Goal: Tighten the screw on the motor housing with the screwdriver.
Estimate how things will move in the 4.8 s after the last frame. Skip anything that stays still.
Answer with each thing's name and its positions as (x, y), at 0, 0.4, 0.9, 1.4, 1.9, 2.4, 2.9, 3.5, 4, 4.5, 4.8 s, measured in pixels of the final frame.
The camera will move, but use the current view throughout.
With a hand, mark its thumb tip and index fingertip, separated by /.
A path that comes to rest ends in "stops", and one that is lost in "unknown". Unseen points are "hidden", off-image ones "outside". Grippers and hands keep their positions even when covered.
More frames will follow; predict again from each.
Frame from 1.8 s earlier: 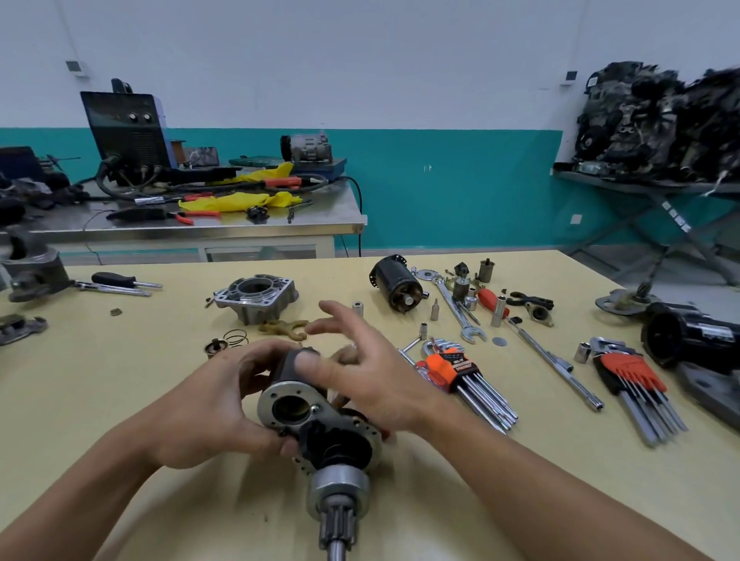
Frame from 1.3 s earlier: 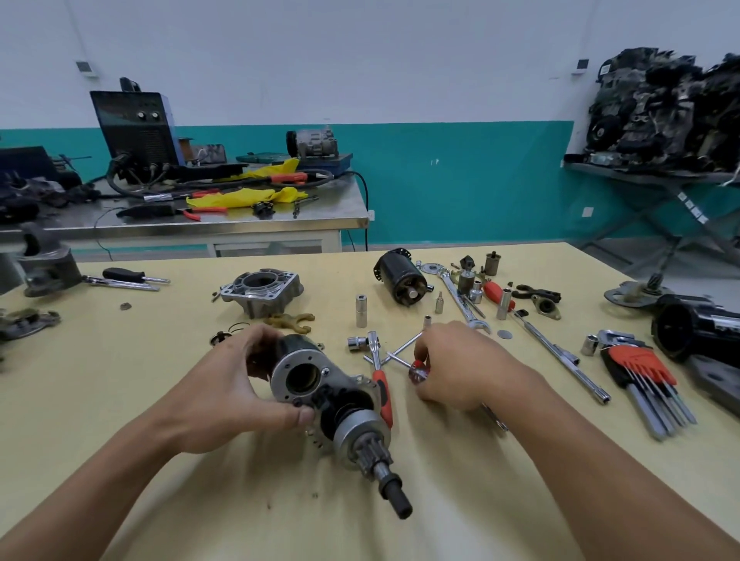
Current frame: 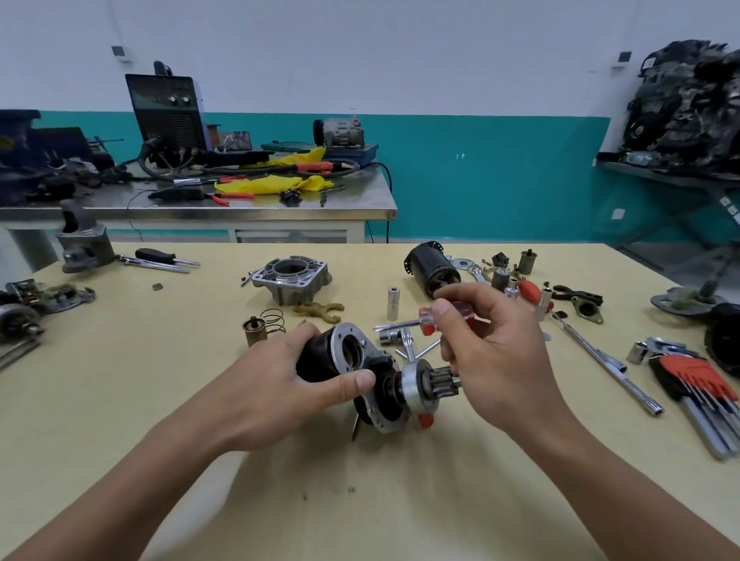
starter motor housing with pinion shaft: (370, 379) (380, 384) (393, 395) (391, 401) (389, 402) (395, 406) (392, 405) stops
stubby screwdriver with clear red handle: (430, 318) (442, 307) (443, 313) (434, 332) (430, 334) (434, 340) (430, 343) (431, 343) (419, 333) (427, 340) (425, 328)
left hand: (368, 375)/(332, 362) (382, 386)/(326, 372) (373, 361)/(353, 355) (353, 360)/(378, 330) (353, 358)/(370, 361) (366, 365)/(377, 352) (364, 365)/(377, 350) (362, 359)/(374, 352) stops
right hand: (434, 300)/(431, 300) (452, 280)/(449, 290) (450, 288)/(443, 294) (430, 332)/(422, 315) (427, 334)/(419, 316) (425, 280)/(461, 338) (424, 282)/(455, 342) (423, 274)/(438, 334) (409, 272)/(455, 338) (412, 269)/(467, 344) (420, 317)/(430, 315)

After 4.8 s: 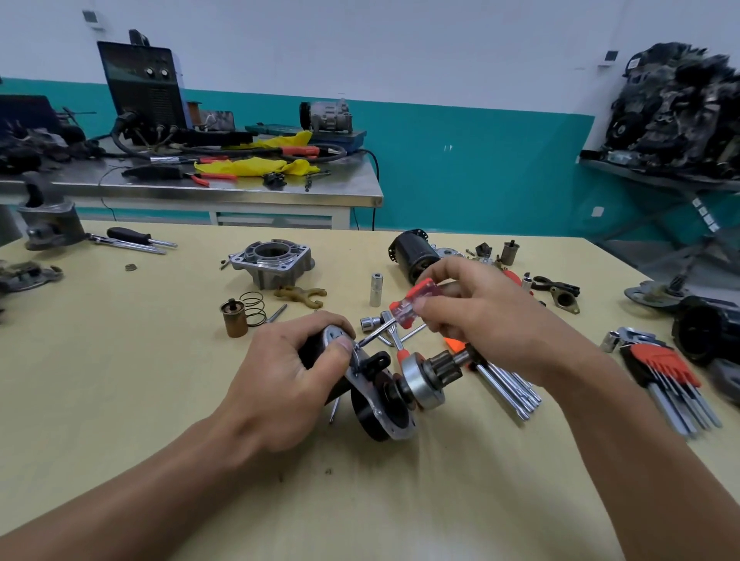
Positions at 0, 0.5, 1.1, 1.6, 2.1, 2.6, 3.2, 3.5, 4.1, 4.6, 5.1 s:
left hand: (342, 336)/(355, 339) (340, 335)/(355, 339) (338, 335)/(353, 342) (342, 334)/(353, 346) (342, 335)/(355, 346) (343, 334)/(357, 344) (343, 333)/(359, 341) (345, 334)/(359, 341) (348, 334)/(370, 328) (351, 338)/(364, 349) (344, 337)/(359, 342)
right hand: (402, 300)/(412, 299) (409, 295)/(413, 292) (399, 285)/(417, 308) (400, 280)/(437, 319) (390, 275)/(443, 318) (399, 268)/(439, 322) (414, 257)/(413, 298) (397, 267)/(437, 317) (403, 265)/(435, 316) (403, 267)/(452, 324) (408, 299)/(422, 313)

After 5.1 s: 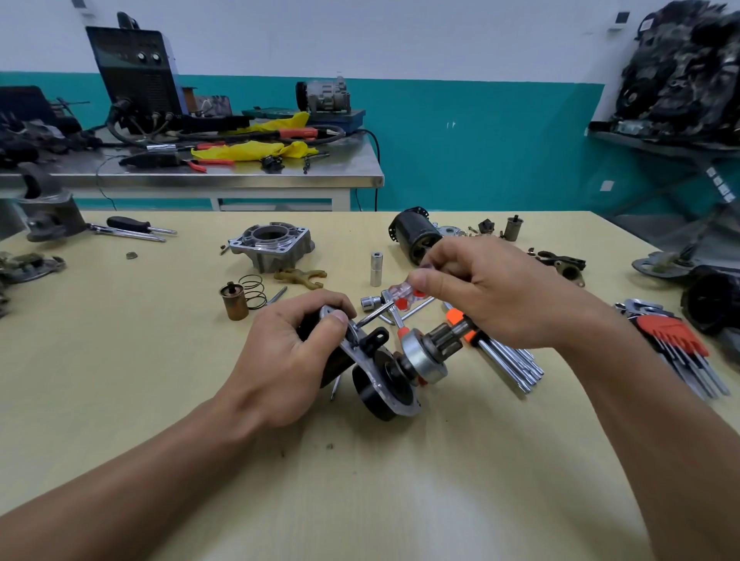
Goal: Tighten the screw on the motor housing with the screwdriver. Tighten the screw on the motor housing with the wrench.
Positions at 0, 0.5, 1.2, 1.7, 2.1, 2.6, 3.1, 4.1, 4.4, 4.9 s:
starter motor housing with pinion shaft: (370, 362) (366, 366) (360, 371) (315, 358) (311, 353) (321, 377) (338, 377) (359, 362) stops
stubby screwdriver with clear red handle: (401, 296) (403, 299) (402, 310) (466, 283) (433, 307) (438, 314) (443, 321) stops
ratchet wrench with red and black handle: (402, 331) (402, 331) (402, 331) (402, 331) (402, 331) (401, 336) (448, 285) (548, 256) (602, 251) (594, 257)
short chrome socket: (369, 303) (369, 303) (369, 303) (369, 303) (369, 303) (367, 301) (396, 250) (443, 235) (422, 259) (419, 279)
left hand: (340, 313)/(356, 319) (339, 317)/(355, 306) (334, 320)/(348, 315) (292, 306)/(320, 301) (283, 297)/(307, 298) (307, 304)/(320, 328) (315, 308)/(328, 343) (445, 235)/(448, 245) (423, 256)/(423, 261) (434, 268)/(435, 252)
right hand: (405, 273)/(420, 287) (370, 298)/(391, 298) (381, 281)/(417, 323) (442, 277)/(452, 292) (418, 299)/(447, 313) (374, 301)/(403, 304) (416, 260)/(413, 240) (451, 246)/(447, 227) (555, 222)/(555, 205) (540, 233)/(544, 217)

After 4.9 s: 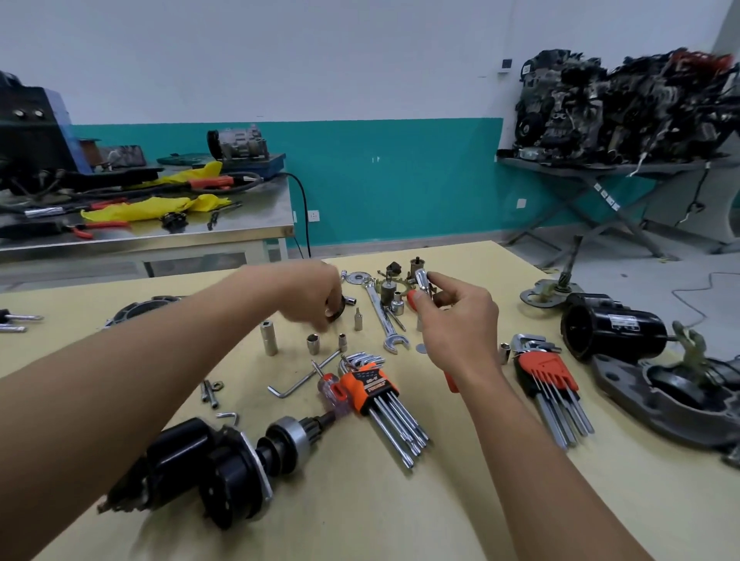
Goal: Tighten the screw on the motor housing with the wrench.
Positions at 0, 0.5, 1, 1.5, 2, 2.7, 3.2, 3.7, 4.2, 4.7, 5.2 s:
starter motor housing with pinion shaft: (220, 466) (220, 466) (220, 466) (220, 466) (220, 466) (220, 466) (220, 466) (232, 466) (221, 498) stops
ratchet wrench with red and black handle: (437, 330) (435, 328) (395, 335) (338, 350) (310, 351) (193, 300) (243, 300) (226, 288) (180, 351) (191, 375) (188, 373)
screwdriver bit socket: (357, 319) (347, 309) (332, 294) (304, 297) (286, 298) (225, 306) (217, 318) (254, 370) (238, 429) (246, 435) (248, 429)
left hand: (330, 329)/(332, 310) (358, 320)/(359, 310) (328, 298)/(333, 293) (298, 303)/(307, 303) (285, 301)/(298, 308) (226, 303)/(219, 341) (229, 295)/(221, 328) (211, 436)/(224, 397) (188, 477)/(217, 425) (213, 506)/(232, 433) (217, 500)/(229, 446)
right hand: (418, 288)/(422, 271) (413, 291)/(415, 271) (365, 299)/(366, 274) (331, 303)/(326, 293) (309, 311)/(305, 276) (232, 293)/(217, 292) (243, 317)/(223, 291) (254, 321)/(290, 372) (230, 378)/(269, 416) (234, 387)/(278, 421) (235, 382)/(274, 416)

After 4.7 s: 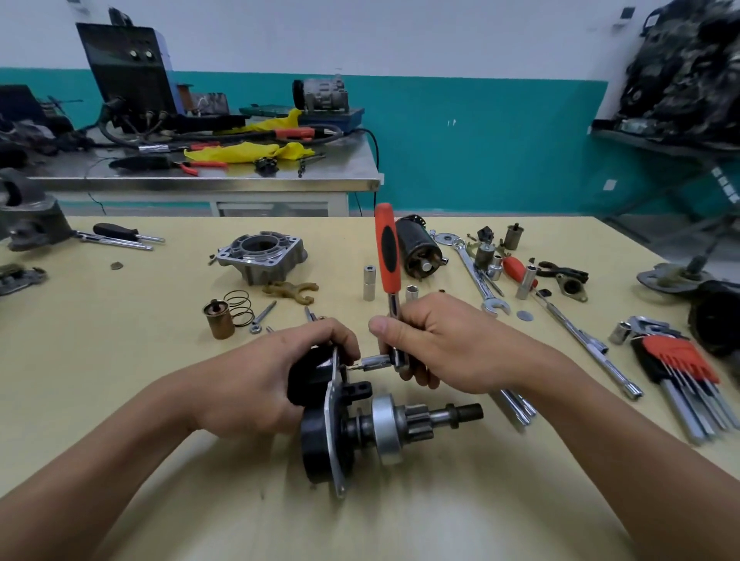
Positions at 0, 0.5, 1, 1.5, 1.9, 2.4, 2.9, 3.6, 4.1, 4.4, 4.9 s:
starter motor housing with pinion shaft: (341, 419) (343, 420) (344, 419) (350, 416) (351, 415) (352, 412) stops
ratchet wrench with red and black handle: (391, 283) (395, 281) (388, 301) (394, 293) (389, 285) (411, 296) (395, 288) (372, 276) (390, 283) (380, 281) (369, 290)
left hand: (342, 420)/(359, 359) (345, 415)/(359, 369) (347, 411)/(379, 362) (347, 399)/(383, 355) (344, 398)/(387, 358) (345, 401)/(387, 350) (343, 404)/(383, 348) (343, 398)/(377, 352) (345, 399)/(380, 348) (342, 399)/(384, 342) (343, 398)/(379, 346)
right hand: (367, 316)/(400, 356) (369, 312)/(394, 351) (366, 310)/(391, 366) (372, 361)/(387, 360) (371, 361)/(380, 363) (374, 370)/(389, 367) (375, 362)/(373, 361) (372, 331)/(369, 345) (378, 340)/(371, 340) (378, 336)/(371, 340) (368, 323)/(371, 342)

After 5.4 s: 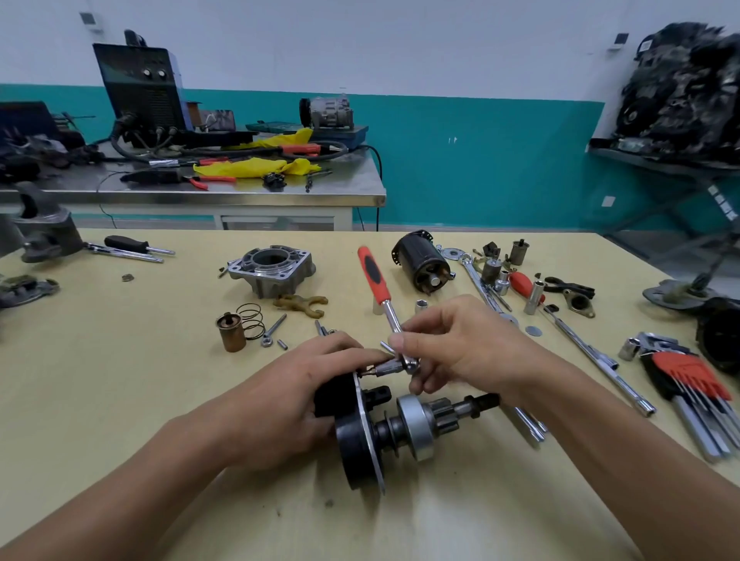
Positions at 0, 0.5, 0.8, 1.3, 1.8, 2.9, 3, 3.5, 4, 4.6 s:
ratchet wrench with red and black handle: (384, 300) (384, 310) (407, 299) (429, 327) (416, 322) (407, 307) (421, 329) (405, 325) (396, 310) (389, 307)
left hand: (360, 413)/(395, 357) (359, 412)/(394, 358) (363, 413)/(390, 365) (359, 414)/(393, 361) (365, 416)/(391, 367) (367, 413)/(396, 357) (369, 415)/(397, 358) (363, 413)/(390, 367) (366, 415)/(389, 372) (366, 410)/(396, 359)
right hand: (385, 343)/(388, 353) (383, 336)/(388, 352) (393, 350)/(389, 340) (412, 367)/(403, 352) (407, 360)/(396, 349) (408, 385)/(396, 350) (408, 388)/(395, 353) (394, 376)/(380, 351) (391, 340)/(398, 374) (386, 326)/(399, 363)

